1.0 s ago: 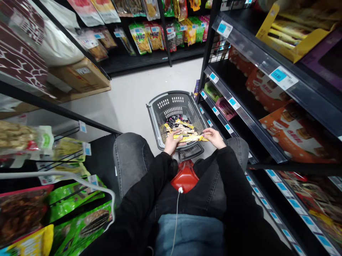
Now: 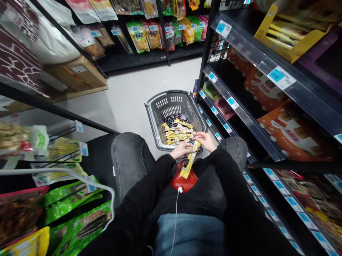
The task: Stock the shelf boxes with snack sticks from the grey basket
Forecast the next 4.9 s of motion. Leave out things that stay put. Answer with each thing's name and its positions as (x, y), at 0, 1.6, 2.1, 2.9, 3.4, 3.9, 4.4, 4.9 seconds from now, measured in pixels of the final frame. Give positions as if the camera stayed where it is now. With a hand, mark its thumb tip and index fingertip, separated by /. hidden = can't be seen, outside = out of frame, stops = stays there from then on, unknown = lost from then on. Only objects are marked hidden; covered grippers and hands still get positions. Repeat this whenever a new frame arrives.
yellow snack stick: hidden hidden hidden (195, 146) (199, 143) (196, 149) (191, 150) (188, 148)
left hand: (196, 152)/(196, 150) (180, 154)/(181, 152) (180, 155)/(181, 151) (188, 147)/(190, 140) (191, 147)/(193, 141) (189, 147)/(189, 150) (186, 147)/(186, 147) (184, 148)/(184, 145)
right hand: (195, 138)/(194, 135) (241, 68)/(237, 67) (303, 22)/(304, 24) (206, 132)/(208, 143) (206, 142)/(206, 139) (205, 146)/(206, 148) (201, 150)/(201, 150) (196, 146)/(199, 149)

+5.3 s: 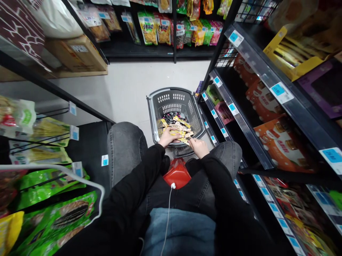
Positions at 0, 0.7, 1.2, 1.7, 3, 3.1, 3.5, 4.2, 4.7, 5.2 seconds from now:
yellow snack stick: (182, 138) (177, 135) (181, 136) (176, 132) (178, 132) (182, 128) (184, 127) (185, 128) (184, 128) (193, 129)
left hand: (183, 136)/(177, 129) (182, 131)/(182, 129) (182, 130)/(181, 129) (173, 123)/(176, 123) (183, 130)/(183, 129) (190, 138)/(189, 135) (190, 139)/(189, 139) (190, 138)/(188, 139) (190, 138)/(187, 141) (189, 142)/(191, 134)
right hand: (189, 142)/(190, 143) (189, 146)/(187, 143) (192, 151)/(188, 145) (188, 141)/(189, 136) (187, 143)/(188, 145) (188, 141)/(189, 143) (189, 141)/(191, 143) (187, 142)/(189, 144) (188, 139)/(189, 140) (192, 136)/(193, 138)

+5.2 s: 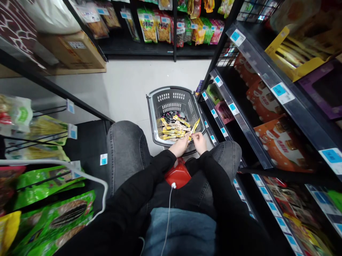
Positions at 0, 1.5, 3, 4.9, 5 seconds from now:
yellow snack stick: (194, 129) (199, 131) (205, 140) hidden hidden
left hand: (190, 141)/(191, 134) (189, 138)/(188, 140) (200, 149)/(198, 152) unknown
right hand: (192, 135)/(194, 138) (194, 136)/(199, 135) (219, 129)/(216, 132) (220, 105)/(220, 106) (243, 85)/(240, 86)

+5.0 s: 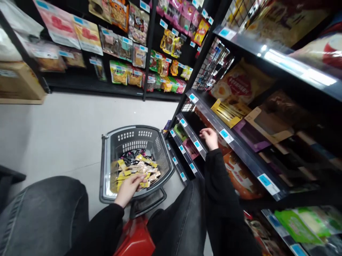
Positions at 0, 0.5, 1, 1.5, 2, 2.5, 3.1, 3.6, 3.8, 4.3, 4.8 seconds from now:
yellow snack stick: hidden hidden (233, 98) (168, 173) (167, 183) (169, 185) (166, 184) (165, 184) (164, 183) (161, 178) (163, 175)
left hand: (145, 177)/(146, 176) (145, 179)/(147, 180) (149, 180)/(149, 180) (158, 188)/(158, 173) (158, 194)/(163, 185) (157, 200)/(163, 197) (160, 196)/(159, 197) (157, 200)/(159, 192) (152, 196)/(155, 186) (143, 186)/(145, 179) (145, 179)/(148, 174)
right hand: (203, 132)/(201, 132) (228, 115)/(227, 116) (236, 105)/(234, 105) (165, 177)/(169, 179) (180, 172)/(181, 174) (179, 177)/(181, 176) (173, 182)/(176, 175) (177, 176)/(179, 172) (178, 175)/(180, 172) (175, 175)/(178, 173) (180, 173)/(181, 171)

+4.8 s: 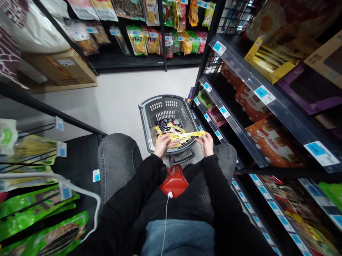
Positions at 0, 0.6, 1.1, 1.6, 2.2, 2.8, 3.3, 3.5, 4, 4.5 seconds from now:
yellow snack stick: hidden hidden hidden hidden hidden (277, 35) (195, 126) (185, 137) (190, 143) (188, 143)
left hand: (172, 138)/(174, 134) (187, 150)/(184, 153) (174, 141)/(171, 137) (174, 139)/(173, 139) (174, 143)/(177, 142) (175, 143)/(178, 143) (180, 140)/(184, 141) (185, 147)/(185, 148) (187, 148)/(187, 151) (184, 148)/(183, 153)
right hand: (202, 135)/(203, 133) (193, 138)/(197, 134) (196, 131)/(197, 133) (220, 97)/(217, 96) (261, 64)/(262, 63) (284, 46)/(283, 42) (195, 126)/(197, 126) (185, 139)/(187, 140) (195, 136)/(195, 136) (193, 139)/(193, 138)

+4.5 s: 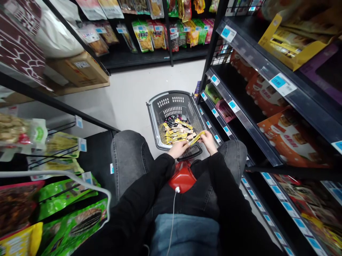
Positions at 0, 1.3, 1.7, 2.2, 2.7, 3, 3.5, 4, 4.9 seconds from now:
yellow snack stick: (194, 139) (192, 140) (182, 144) (184, 143) (188, 140) (188, 140) (186, 142) (186, 153) (184, 143)
left hand: (191, 144)/(190, 149) (190, 143)/(187, 146) (178, 131)/(178, 136) (187, 138)/(188, 139) (189, 142)/(190, 136) (188, 141)/(188, 138) (187, 139)/(186, 143) (191, 144)/(187, 148) (185, 138)/(183, 138)
right hand: (200, 136)/(200, 134) (201, 134)/(203, 136) (186, 149)/(185, 148) (189, 139)/(189, 141) (194, 137)/(194, 136) (193, 137)/(194, 136) (188, 139)/(190, 141) (193, 136)/(193, 139) (186, 149)/(185, 141)

